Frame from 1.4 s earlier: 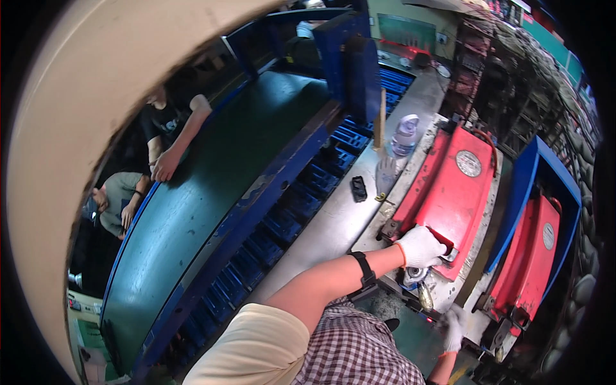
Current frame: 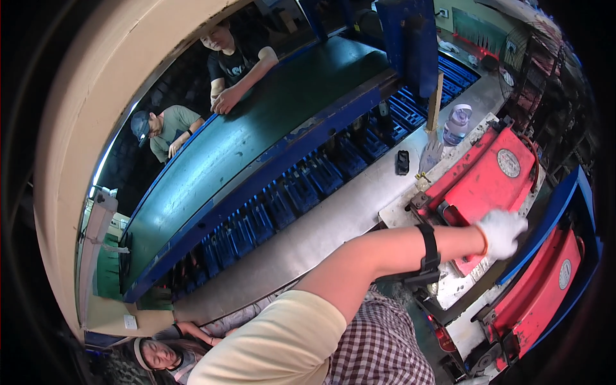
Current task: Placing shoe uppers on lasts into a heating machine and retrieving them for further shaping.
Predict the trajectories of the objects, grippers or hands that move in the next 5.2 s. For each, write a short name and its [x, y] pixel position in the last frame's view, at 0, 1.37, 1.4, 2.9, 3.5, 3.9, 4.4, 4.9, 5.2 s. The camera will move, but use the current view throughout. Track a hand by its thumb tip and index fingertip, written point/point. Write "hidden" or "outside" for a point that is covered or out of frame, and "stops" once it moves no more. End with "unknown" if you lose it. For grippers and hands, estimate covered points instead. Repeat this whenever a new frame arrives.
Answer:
metal latch with taped lever: hidden [454, 259] [454, 259] [444, 272] [445, 272] [442, 270] [442, 265] [446, 267] [447, 267]
dark shoe upper on last: hidden [515, 340] [515, 340] [336, 151] stops
right hand: [485, 373]/[490, 379] [528, 321]/[533, 311] [528, 331]/[528, 318] [437, 276]/[442, 263] [450, 274]/[457, 270] stops

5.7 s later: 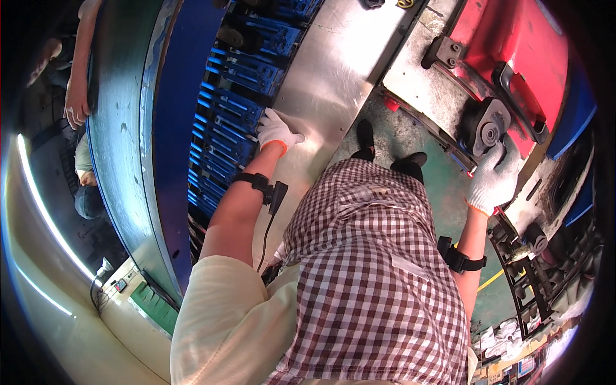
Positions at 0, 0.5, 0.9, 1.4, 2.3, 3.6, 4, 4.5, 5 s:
left hand: [300, 139]/[263, 108] [299, 139]/[260, 103] [296, 139]/[277, 98] [292, 135]/[277, 97] [294, 139]/[274, 96] [295, 138]/[273, 95] [296, 135]/[275, 95] [296, 137]/[273, 94] [300, 131]/[262, 100]

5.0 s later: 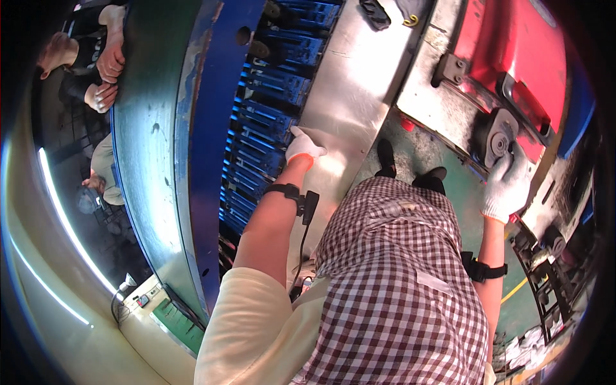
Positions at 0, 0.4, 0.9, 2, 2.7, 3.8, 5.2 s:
metal latch with taped lever: [500, 141] [500, 140] [499, 138] [494, 140] [477, 134] [500, 145] [525, 188]
dark shoe upper on last: hidden hidden hidden hidden hidden [246, 174] [591, 192]
left hand: [323, 154]/[285, 125] [324, 155]/[287, 125] [319, 150]/[290, 137] [325, 159]/[285, 133] [323, 148]/[312, 135] [234, 165]/[230, 177] unknown
right hand: [508, 153]/[515, 142] [509, 152]/[516, 141] [508, 151]/[515, 140] [504, 151]/[512, 139] [486, 147]/[500, 134] [510, 156]/[516, 142] [583, 208]/[594, 196]

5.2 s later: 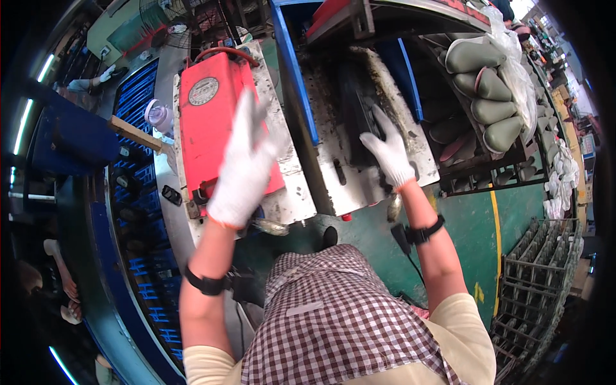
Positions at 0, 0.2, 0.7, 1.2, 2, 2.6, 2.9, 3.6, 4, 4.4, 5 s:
red heating machine lid: [212, 125] [212, 125] [212, 125] [212, 125] [212, 125] [212, 125] [219, 126] [225, 123] [220, 124] [213, 79] [216, 49]
red heating machine lid: [395, 14] [395, 14] [406, 15] [391, 73] [357, 93] [362, 91] stops
metal latch with taped lever: [262, 224] [262, 224] [262, 224] [262, 224] [262, 224] [262, 224] [250, 228] [249, 224] [249, 226] [238, 234] [238, 234]
metal latch with taped lever: [393, 197] [393, 197] [393, 197] [393, 197] [404, 181] [404, 174] stops
dark shoe upper on last: [360, 114] [361, 84] [363, 91] hidden hidden hidden hidden hidden hidden hidden hidden
dark shoe upper on last: hidden hidden hidden hidden hidden hidden hidden hidden hidden [210, 173] [191, 189]
left hand: [283, 132]/[248, 92] outside outside [415, 72]/[427, 43] [373, 168]/[389, 152] [241, 157]/[230, 149] [249, 193]/[238, 189] [267, 186]/[249, 185] [244, 186]/[238, 182] [158, 85]/[136, 57] [182, 240]/[186, 225]
right hand: [363, 136]/[373, 107] [361, 114]/[370, 89] [357, 120]/[369, 93] [420, 166]/[418, 165] [429, 188]/[420, 198] [325, 205]/[321, 208] [271, 232]/[276, 225] [251, 241]/[262, 253] [249, 249]/[263, 251] [221, 161]/[232, 131] [216, 171]/[221, 153]

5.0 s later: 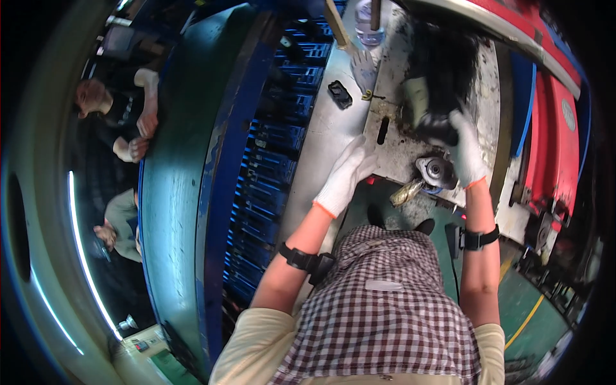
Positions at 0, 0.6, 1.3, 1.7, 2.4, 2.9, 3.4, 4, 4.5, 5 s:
dark shoe upper on last: [429, 114] [272, 155] [264, 143] stops
left hand: [366, 150]/[367, 135] [277, 157]/[272, 158] [317, 202]/[294, 188] [324, 212]/[296, 187] stops
right hand: [448, 115]/[446, 100] [433, 169]/[440, 154] [434, 167]/[439, 157] [436, 163]/[441, 154] [431, 162]/[437, 154] [429, 162]/[435, 155] [434, 160]/[438, 152] stops

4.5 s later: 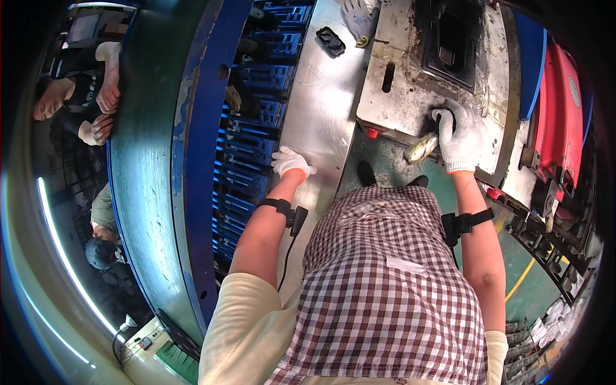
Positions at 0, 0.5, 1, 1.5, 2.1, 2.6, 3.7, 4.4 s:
left hand: [312, 172]/[277, 147] [312, 172]/[276, 148] [314, 173]/[278, 143] [312, 172]/[278, 141] [311, 173]/[278, 140] [311, 173]/[277, 141] [321, 211]/[292, 205] [334, 253]/[349, 250]

